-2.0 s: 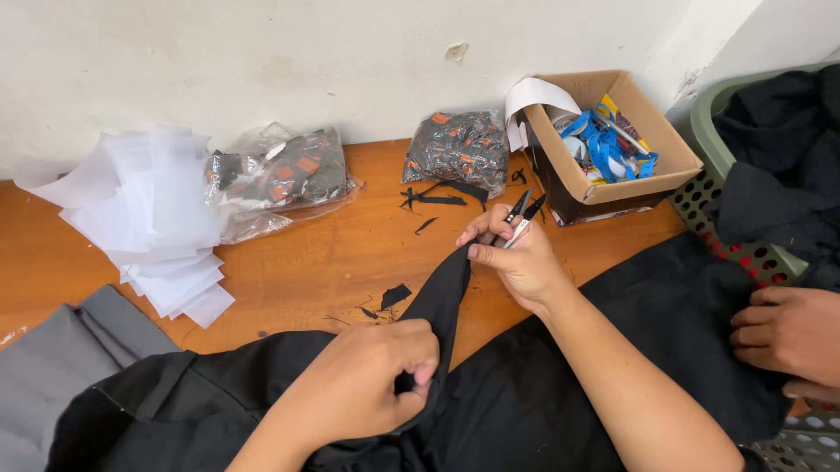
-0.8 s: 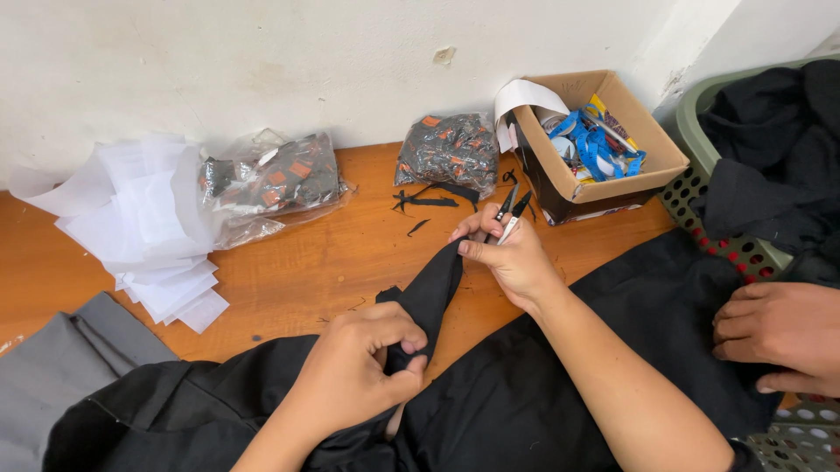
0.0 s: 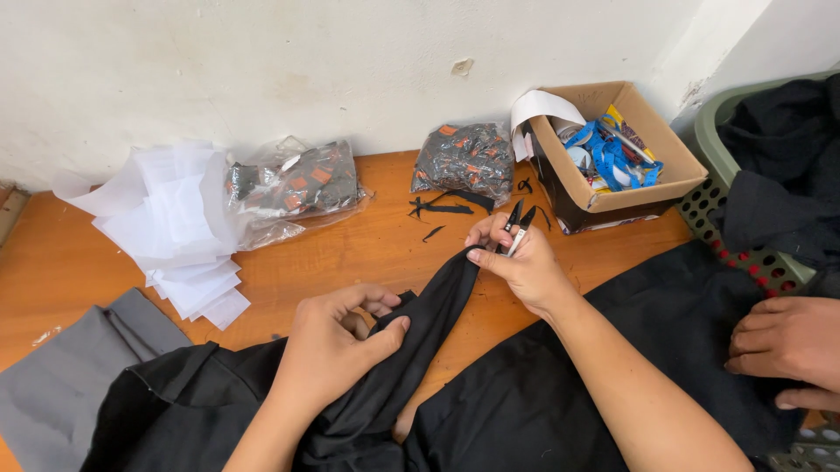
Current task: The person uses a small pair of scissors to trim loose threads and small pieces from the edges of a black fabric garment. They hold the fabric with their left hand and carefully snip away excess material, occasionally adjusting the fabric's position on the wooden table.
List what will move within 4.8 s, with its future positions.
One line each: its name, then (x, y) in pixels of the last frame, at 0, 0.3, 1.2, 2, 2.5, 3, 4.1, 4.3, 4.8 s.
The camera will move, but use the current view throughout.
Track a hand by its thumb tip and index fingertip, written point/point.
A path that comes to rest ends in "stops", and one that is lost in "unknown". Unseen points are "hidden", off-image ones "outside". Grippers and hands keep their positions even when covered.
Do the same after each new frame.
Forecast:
black fabric garment: (381, 400) (380, 396) (383, 404) (384, 411) (385, 411) (373, 387) (305, 389) stops
small thread snip scissors: (514, 231) (511, 238) (486, 284) (489, 301) (480, 287) (507, 246) (399, 271) (404, 279) (417, 288)
left hand: (398, 323)/(394, 314) (379, 301)/(387, 308) (405, 326)/(410, 324) (411, 325)/(425, 323) (410, 327)/(426, 313) (372, 303)/(378, 311) (299, 245)/(307, 242) (314, 249)/(318, 245) (302, 296)/(293, 271)
right hand: (471, 253)/(508, 249) (472, 253)/(505, 253) (453, 283)/(483, 295) (436, 308)/(483, 306) (434, 308)/(487, 298) (474, 267)/(512, 259) (352, 295)/(398, 294) (351, 311)/(401, 304) (358, 311)/(411, 307)

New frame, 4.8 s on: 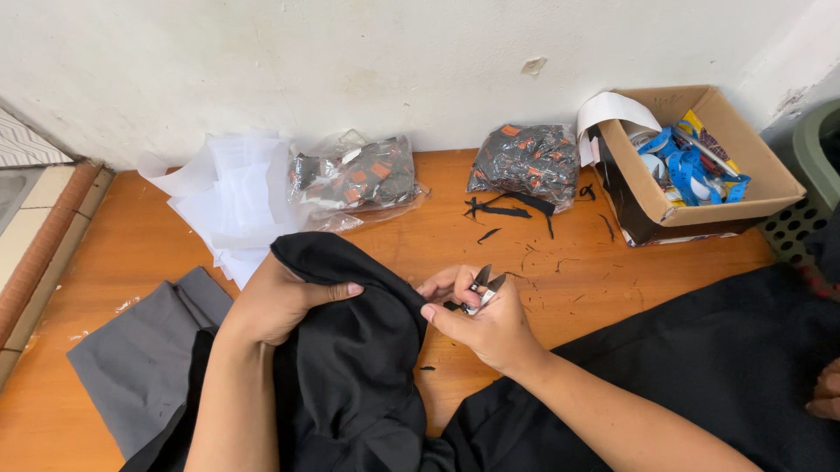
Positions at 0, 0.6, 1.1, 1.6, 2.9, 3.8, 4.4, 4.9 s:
black fabric garment: (367, 380) (370, 384) (369, 383) (367, 382) (365, 378) (342, 390) (381, 382) (390, 382)
small thread snip scissors: (480, 292) (527, 222) (541, 218) (505, 238) (483, 257) (513, 224) (479, 263) (514, 251)
left hand: (366, 290)/(358, 265) (381, 298)/(378, 274) (377, 293)/(370, 266) (370, 285)/(366, 259) (365, 285)/(362, 254) (316, 304)/(315, 252) (416, 289)/(411, 263) (438, 303)/(432, 289)
right hand: (420, 310)/(474, 310) (483, 230)/(518, 243) (497, 228)/(527, 242) (455, 266)/(500, 268) (432, 284)/(476, 289) (505, 205)/(488, 224) (429, 286)/(474, 281) (455, 255)/(506, 277)

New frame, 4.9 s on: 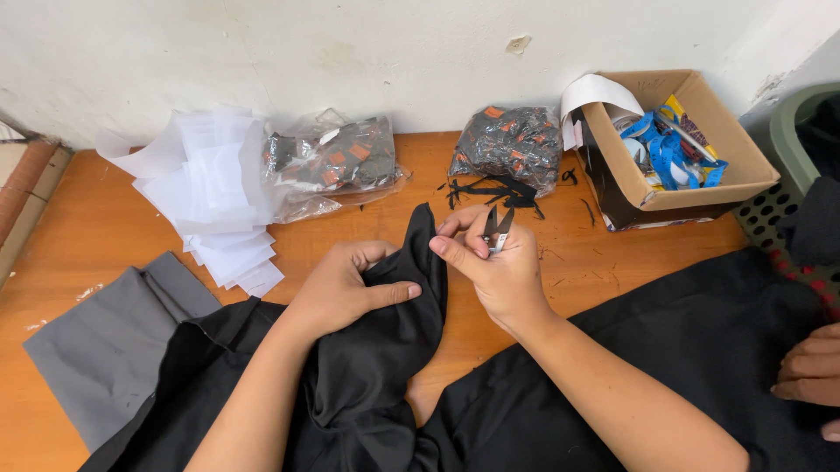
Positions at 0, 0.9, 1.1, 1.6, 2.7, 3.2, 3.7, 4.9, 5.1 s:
small thread snip scissors: (495, 235) (478, 246) (488, 241) (489, 239) (432, 259) (436, 256) (445, 249) (461, 245) (439, 251)
left hand: (418, 289)/(412, 275) (414, 260)/(408, 186) (403, 252)/(402, 210) (424, 292)/(417, 263) (409, 267)/(389, 244) (413, 266)/(391, 243) (420, 272)/(401, 248) (404, 263)/(401, 247) (400, 257)/(396, 243)
right hand: (435, 239)/(487, 261) (421, 256)/(470, 274) (434, 246)/(477, 269) (436, 241)/(474, 268) (426, 246)/(407, 252) (428, 242)/(411, 249) (414, 266)/(418, 243) (453, 230)/(423, 233) (427, 241)/(410, 237)

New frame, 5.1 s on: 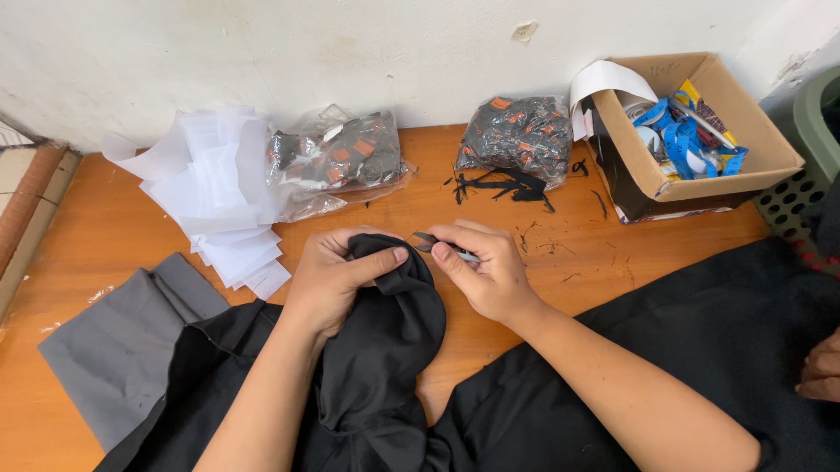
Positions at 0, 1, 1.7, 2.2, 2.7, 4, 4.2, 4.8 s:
left hand: (407, 256)/(403, 241) (409, 256)/(403, 243) (412, 255)/(406, 243) (415, 259)/(409, 245) (412, 273)/(411, 260) (405, 253)/(399, 252) stops
right hand: (435, 239)/(418, 236) (430, 242)/(411, 238) (425, 243)/(412, 238) (419, 248)/(417, 240) (429, 243)/(422, 250) (434, 241)/(412, 252) (438, 231)/(421, 254) (433, 246)/(412, 255)

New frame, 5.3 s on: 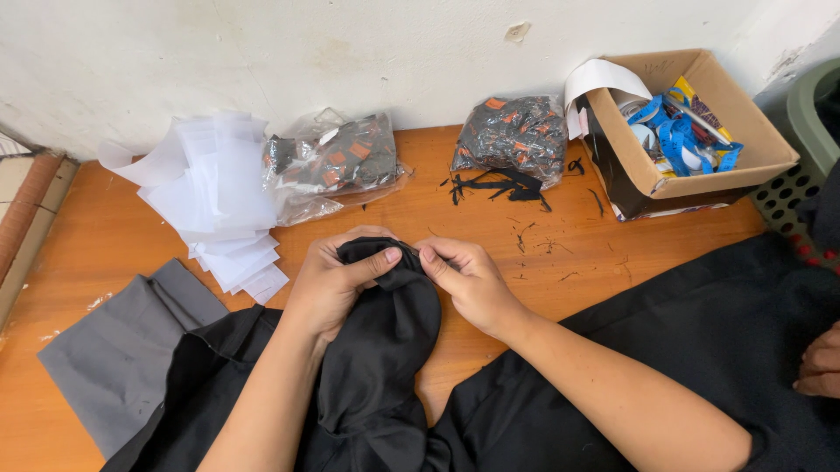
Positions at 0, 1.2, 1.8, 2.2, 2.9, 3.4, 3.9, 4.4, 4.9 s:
small thread snip scissors: (425, 253) (424, 252) (424, 253) (443, 248) (439, 257) stops
left hand: (404, 255)/(398, 253) (405, 254)/(401, 251) (402, 255)/(399, 252) (408, 261)/(404, 257) (417, 273)/(415, 260) (417, 272)/(414, 260) (412, 267)/(408, 257) stops
right hand: (420, 244)/(396, 257) (420, 242)/(401, 260) (423, 242)/(404, 261) (433, 233)/(417, 246) (432, 239)/(417, 263) (435, 236)/(424, 264) (432, 239)/(417, 262) stops

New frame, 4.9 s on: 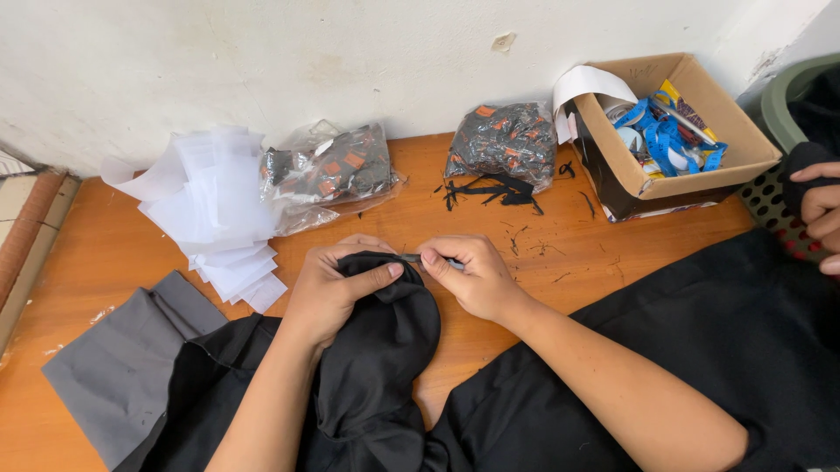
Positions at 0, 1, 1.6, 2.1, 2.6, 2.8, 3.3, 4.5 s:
left hand: (402, 270)/(400, 260) (399, 267)/(395, 262) (400, 266)/(396, 261) (392, 258)/(391, 253) (367, 252)/(360, 208) (382, 251)/(379, 230) (388, 292)/(377, 214) (395, 279)/(399, 268)
right hand: (426, 248)/(413, 269) (422, 253)/(403, 268) (431, 238)/(415, 260) (413, 265)/(413, 266) (425, 258)/(424, 271) (423, 261)/(421, 272) (421, 259)/(417, 272) (433, 251)/(423, 270)

